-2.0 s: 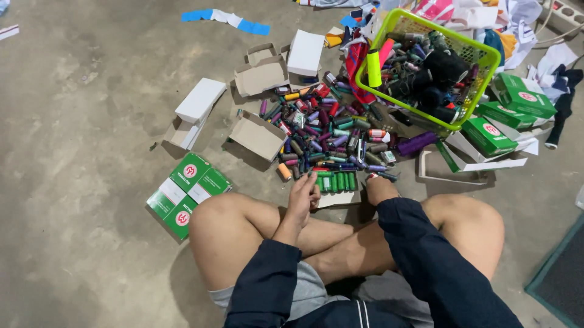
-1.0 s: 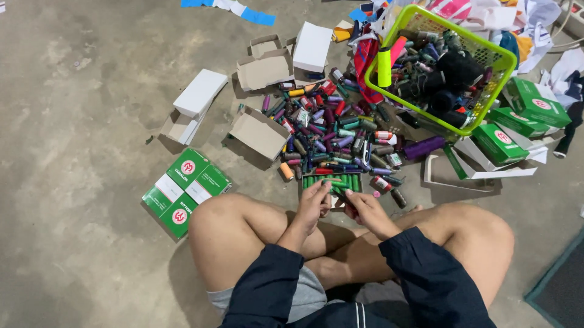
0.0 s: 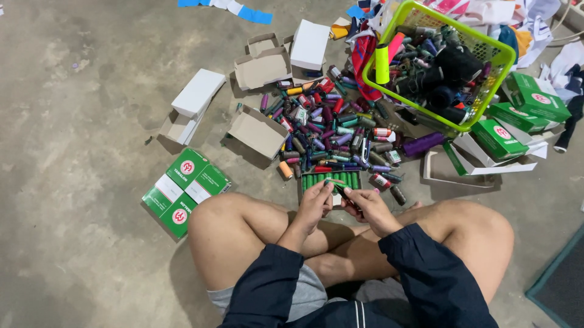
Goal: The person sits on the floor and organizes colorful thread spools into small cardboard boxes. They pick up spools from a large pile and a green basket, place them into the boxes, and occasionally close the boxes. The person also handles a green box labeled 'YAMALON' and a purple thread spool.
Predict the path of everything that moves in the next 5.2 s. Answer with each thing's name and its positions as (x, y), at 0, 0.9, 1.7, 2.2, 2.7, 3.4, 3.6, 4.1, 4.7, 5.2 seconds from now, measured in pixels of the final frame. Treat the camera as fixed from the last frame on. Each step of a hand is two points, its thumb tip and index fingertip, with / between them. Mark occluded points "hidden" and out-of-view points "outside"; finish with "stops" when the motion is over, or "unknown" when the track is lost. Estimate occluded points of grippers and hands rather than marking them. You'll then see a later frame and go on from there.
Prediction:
green thread spool: (335, 183) (337, 186) (337, 186) (339, 195) (337, 195) (333, 195) (331, 195) (314, 184) stops
black and red thread snips: (348, 199) (358, 186) (398, 192) stops
left hand: (330, 183)/(338, 179) (337, 189)/(343, 185) (331, 185)/(338, 183) (299, 171)/(305, 173) (302, 177)/(305, 171) (319, 178)/(320, 167) (308, 177)/(308, 169) (323, 183)/(321, 173) stops
right hand: (345, 188)/(343, 205) (335, 185)/(343, 195) (345, 190)/(341, 178) (343, 199)/(346, 190) (328, 189)/(330, 180) (323, 182)/(322, 180) (341, 147)/(342, 144) (368, 138)/(359, 144) (344, 181)/(332, 168) (340, 180)/(333, 171)

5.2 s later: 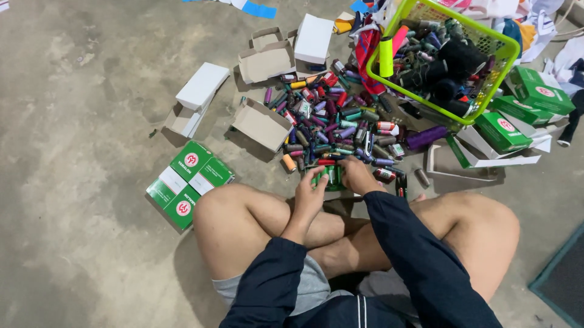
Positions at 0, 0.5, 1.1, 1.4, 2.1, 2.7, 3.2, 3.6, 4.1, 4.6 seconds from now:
green thread spool: (318, 178) (317, 179) (318, 179) (317, 180) (328, 198) stops
cardboard tray of green spools: (334, 180) (334, 180) (334, 180) (334, 180) (337, 179) (344, 193) (336, 186) stops
left hand: (326, 176)/(325, 166) (326, 176)/(324, 168) (327, 176)/(325, 168) (326, 177)/(325, 168) (327, 172)/(312, 169) (334, 190)/(325, 177) (394, 266)/(403, 250) (455, 225)/(461, 219) (518, 158)/(524, 157) (536, 138)/(552, 107)
right hand: (344, 173)/(337, 164) (355, 155)/(352, 142) (342, 162)/(342, 161) (357, 145)/(369, 120) (360, 176)/(368, 178) (367, 207)/(370, 190) (395, 298)/(398, 271) (484, 251)/(485, 230) (519, 181)/(525, 175) (512, 176)/(516, 172)

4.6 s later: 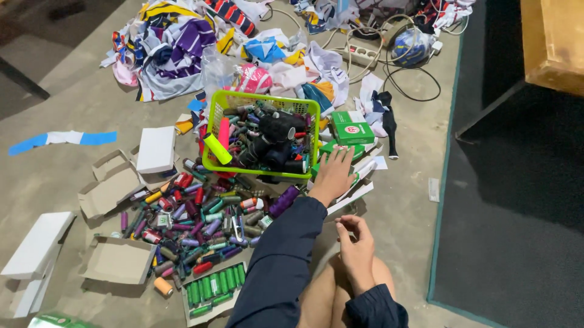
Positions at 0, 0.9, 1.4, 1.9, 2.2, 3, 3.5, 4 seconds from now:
green YAMALON box lid: (334, 167) (321, 184) (278, 260) outside (231, 325) (230, 300) (235, 306) (229, 292)
left hand: (356, 175)/(352, 148) (311, 223)/(314, 214) (247, 323)/(253, 316) outside outside/(171, 327) (204, 318)/(197, 296) (198, 320)/(193, 304) (193, 309)/(186, 294)
right hand: (341, 225)/(342, 220) (344, 225)/(349, 217) (317, 263)/(315, 242) outside/(260, 322) outside/(262, 305) (241, 289)/(244, 287) (252, 294)/(259, 284) (244, 280)/(252, 263)

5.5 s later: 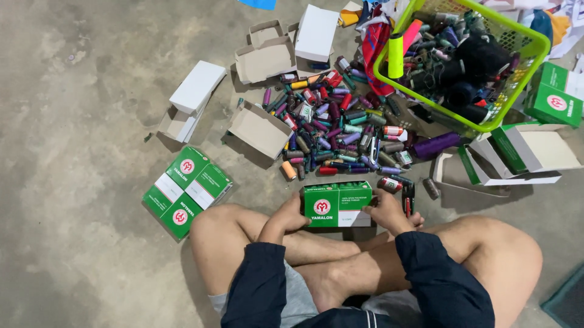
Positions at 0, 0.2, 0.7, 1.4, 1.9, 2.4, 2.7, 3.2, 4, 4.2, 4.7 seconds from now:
left hand: (315, 222)/(299, 193) (313, 216)/(301, 193) (315, 220)/(308, 201) (313, 210)/(304, 191) (318, 202)/(308, 173) (318, 205)/(310, 184) (319, 209)/(312, 188) (321, 208)/(312, 185) (320, 205)/(315, 187) (321, 203)/(313, 187) (317, 191)/(314, 183)
right hand: (361, 209)/(367, 192) (365, 205)/(370, 193) (367, 210)/(375, 192) (367, 203)/(373, 187) (364, 206)/(374, 177) (363, 216)/(365, 187) (359, 205)/(366, 197) (352, 202)/(358, 188) stops

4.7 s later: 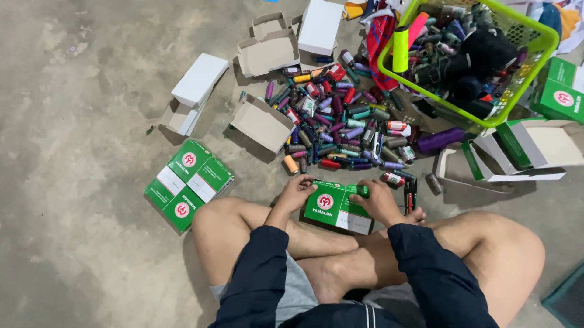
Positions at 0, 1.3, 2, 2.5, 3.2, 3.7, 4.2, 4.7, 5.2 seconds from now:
green YAMALON box lid: (339, 207) (339, 208) (338, 210) (338, 212) (339, 212) (336, 182) (326, 188) (333, 162) (326, 161)
left hand: (315, 187)/(313, 179) (313, 185)/(313, 178) (313, 185)/(315, 182) (313, 185)/(315, 184) (321, 193)/(321, 187) (304, 173)/(307, 166) (310, 172)/(308, 182) (311, 171)/(309, 170) (287, 157)/(286, 154)
right hand: (353, 197)/(358, 186) (351, 199)/(355, 186) (331, 195)/(333, 189) (327, 200)/(332, 186) (330, 194)/(333, 188) (360, 175)/(366, 164) (350, 177)/(353, 166) (366, 164)/(362, 161) (345, 185)/(349, 169)

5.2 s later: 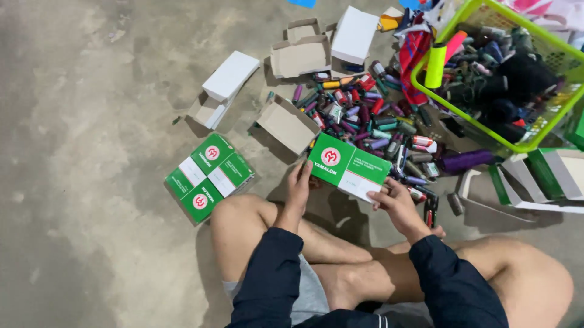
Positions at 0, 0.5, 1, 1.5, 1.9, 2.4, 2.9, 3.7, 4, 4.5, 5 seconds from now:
green YAMALON box lid: (349, 168) (275, 162) (224, 142) (206, 158) (194, 182) (187, 185) (195, 183) (215, 166) stops
closed green YAMALON box: (222, 164) (222, 164) (222, 164) (230, 160) (237, 157) (229, 159) (234, 160) (258, 152) stops
left hand: (311, 159)/(309, 156) (235, 158)/(230, 154) (202, 175)/(190, 169) (191, 179)/(173, 176) (196, 196)/(175, 190) (184, 202)/(168, 198) (190, 198)/(175, 191) (204, 183)/(194, 172) (206, 184)/(196, 172) (259, 154)/(254, 140) (322, 161)/(329, 157)
right hand: (367, 193)/(372, 178) (299, 184)/(301, 161) (245, 161)/(258, 138) (226, 170)/(237, 154) (217, 185)/(217, 183) (210, 182)/(209, 187) (235, 177)/(240, 163) (269, 170)/(274, 154) (278, 167)/(278, 158) (310, 172)/(309, 159) (444, 206)/(447, 191)

